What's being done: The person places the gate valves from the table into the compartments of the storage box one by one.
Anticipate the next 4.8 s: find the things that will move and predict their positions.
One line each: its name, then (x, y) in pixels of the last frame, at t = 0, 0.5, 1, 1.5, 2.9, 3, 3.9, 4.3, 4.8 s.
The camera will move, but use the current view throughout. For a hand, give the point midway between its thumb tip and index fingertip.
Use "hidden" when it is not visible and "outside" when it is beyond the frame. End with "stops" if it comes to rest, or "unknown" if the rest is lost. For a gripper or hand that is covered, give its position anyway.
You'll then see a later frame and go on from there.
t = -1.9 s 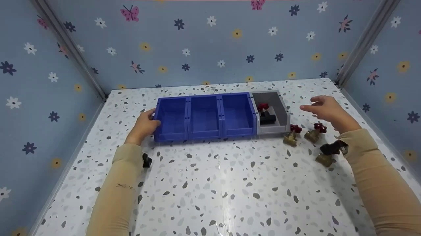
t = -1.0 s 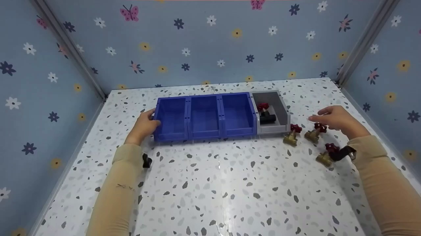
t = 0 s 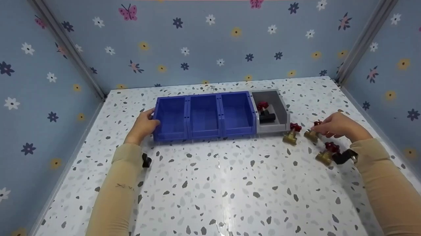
brass gate valve with red handwheel: (314, 132) (314, 132) (312, 129) (312, 127) (316, 119) (316, 118) (313, 108) (310, 104) (308, 102)
right hand: (309, 128) (308, 130) (306, 128) (304, 133) (305, 124) (305, 122) (303, 110) (301, 106) (298, 103)

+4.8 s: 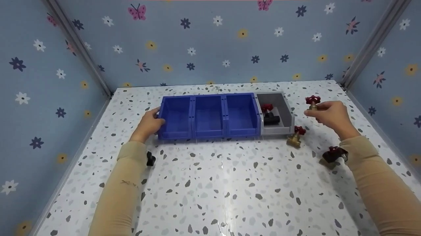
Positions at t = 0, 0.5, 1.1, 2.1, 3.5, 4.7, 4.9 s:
brass gate valve with red handwheel: (313, 105) (309, 98) (304, 96) (291, 93) (277, 93) (263, 93) (262, 93)
right hand: (303, 106) (299, 100) (296, 98) (282, 96) (268, 96) (256, 96) (254, 96)

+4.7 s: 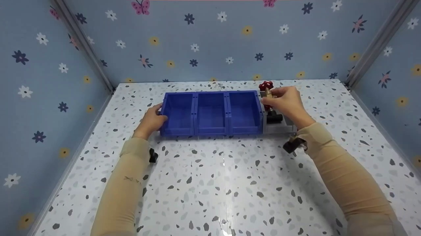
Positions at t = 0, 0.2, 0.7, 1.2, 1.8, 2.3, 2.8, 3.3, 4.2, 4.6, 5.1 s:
brass gate valve with red handwheel: (267, 90) (266, 91) (261, 90) (257, 91) (252, 94) (249, 96) (244, 100) (241, 102) (239, 106) (238, 110) (237, 112)
right hand: (259, 94) (258, 93) (253, 94) (249, 94) (244, 97) (241, 98) (236, 100) (234, 103) (232, 107) (231, 110) (231, 112)

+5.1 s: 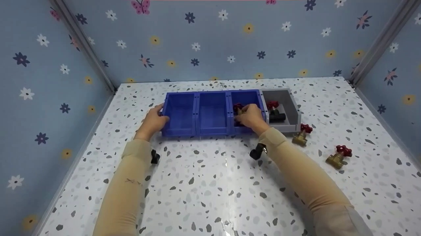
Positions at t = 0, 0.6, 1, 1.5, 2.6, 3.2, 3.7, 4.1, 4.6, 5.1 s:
right hand: (233, 112) (233, 112) (234, 112) (233, 113) (235, 105) (237, 101) (244, 96) (252, 95) (262, 99) (273, 105)

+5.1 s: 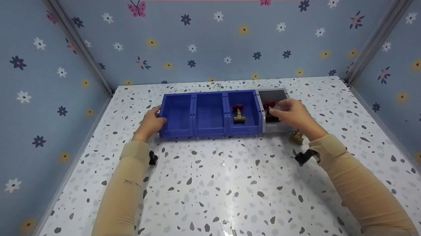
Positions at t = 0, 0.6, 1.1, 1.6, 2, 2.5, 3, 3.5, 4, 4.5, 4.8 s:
brass gate valve with red handwheel: (297, 136) (297, 136) (297, 136) (297, 136) (297, 134) (298, 132) (298, 131) (302, 127) (306, 118) (306, 112) (306, 110)
right hand: (269, 105) (279, 110) (285, 118) (290, 127) (291, 134) (290, 138) (290, 138) (293, 135) (296, 124) (297, 116) (295, 114)

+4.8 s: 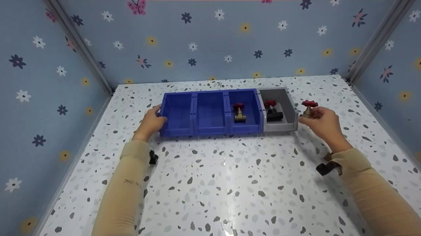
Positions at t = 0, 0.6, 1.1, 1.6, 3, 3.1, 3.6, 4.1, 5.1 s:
brass gate valve with red handwheel: (308, 109) (307, 106) (303, 103) (298, 100) (277, 96) (276, 95) (268, 95) (261, 94) (249, 92)
right hand: (297, 114) (296, 110) (293, 106) (288, 102) (268, 99) (266, 99) (259, 98) (252, 97) (240, 95)

